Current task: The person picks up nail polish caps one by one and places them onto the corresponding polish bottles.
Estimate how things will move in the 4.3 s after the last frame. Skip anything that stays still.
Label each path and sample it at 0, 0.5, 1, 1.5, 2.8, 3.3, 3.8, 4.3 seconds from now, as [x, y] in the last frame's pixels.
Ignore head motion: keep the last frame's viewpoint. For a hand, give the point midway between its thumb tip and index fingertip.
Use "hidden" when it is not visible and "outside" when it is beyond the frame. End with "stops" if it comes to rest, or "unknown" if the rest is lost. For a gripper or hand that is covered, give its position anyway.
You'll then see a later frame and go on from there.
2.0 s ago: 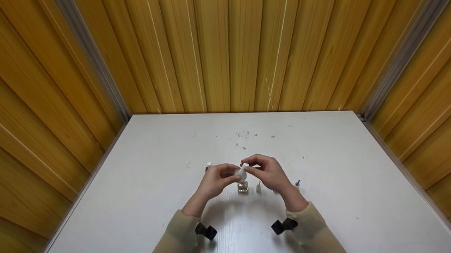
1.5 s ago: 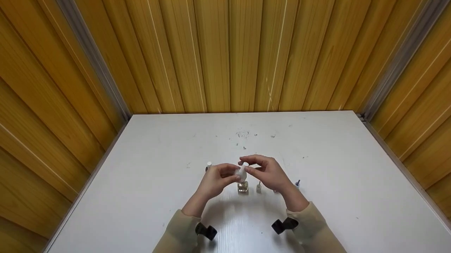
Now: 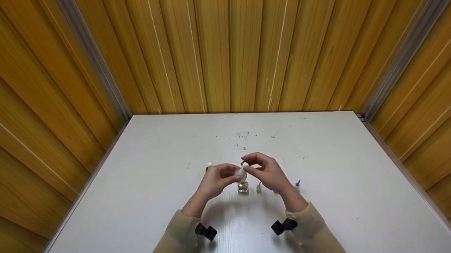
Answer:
milky white nail polish bottle: [242, 176] [242, 176] [242, 176] [242, 176] [241, 174] [239, 172] [237, 168] [236, 167]
white nail polish brush cap: [245, 167] [245, 167] [245, 167] [246, 167] [244, 166] [244, 165] [241, 159] [239, 159]
left hand: [245, 176] [245, 177] [245, 176] [246, 177] [245, 175] [244, 173] [238, 165] [235, 166]
right hand: [246, 167] [246, 170] [245, 168] [247, 171] [246, 169] [245, 167] [242, 161] [240, 161]

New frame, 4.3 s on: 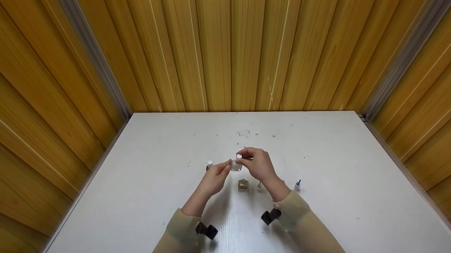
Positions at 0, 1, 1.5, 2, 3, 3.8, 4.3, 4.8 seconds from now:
left hand: [235, 165] [235, 171] [234, 171] [232, 170] [242, 181] [244, 186] stops
right hand: [240, 160] [237, 166] [236, 167] [237, 164] [268, 178] [263, 188] stops

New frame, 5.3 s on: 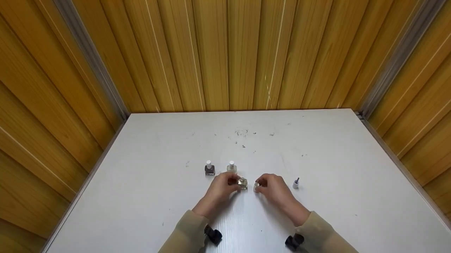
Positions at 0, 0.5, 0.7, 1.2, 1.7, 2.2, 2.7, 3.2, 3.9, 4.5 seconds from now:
white nail polish brush cap: [256, 185] [258, 174] [258, 170] [257, 170] [260, 168] [260, 169] [259, 171] [260, 172] [256, 176] [250, 174]
left hand: [244, 187] [245, 184] [246, 182] [245, 179] [246, 177] [248, 179] [249, 180] [249, 181] stops
right hand: [260, 190] [262, 179] [261, 175] [260, 174] [261, 172] [261, 172] [261, 174] [260, 175] [257, 179] [253, 174]

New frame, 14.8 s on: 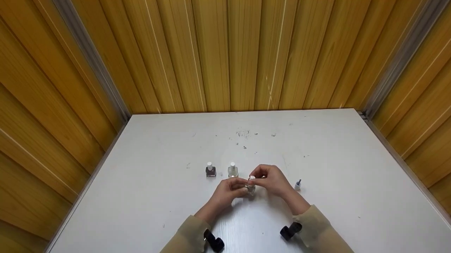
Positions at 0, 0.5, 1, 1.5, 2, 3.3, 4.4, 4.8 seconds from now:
pale gold nail polish bottle: [250, 188] [250, 188] [250, 188] [250, 188] [250, 188] [251, 187] [256, 179] [258, 172]
white nail polish brush cap: [252, 179] [251, 180] [252, 180] [252, 179] [252, 180] [252, 179] [256, 169] [259, 164]
left hand: [252, 189] [252, 189] [252, 189] [252, 189] [252, 189] [253, 188] [256, 180] [257, 178]
right hand: [253, 182] [251, 182] [253, 183] [252, 181] [252, 182] [253, 180] [259, 170] [261, 165]

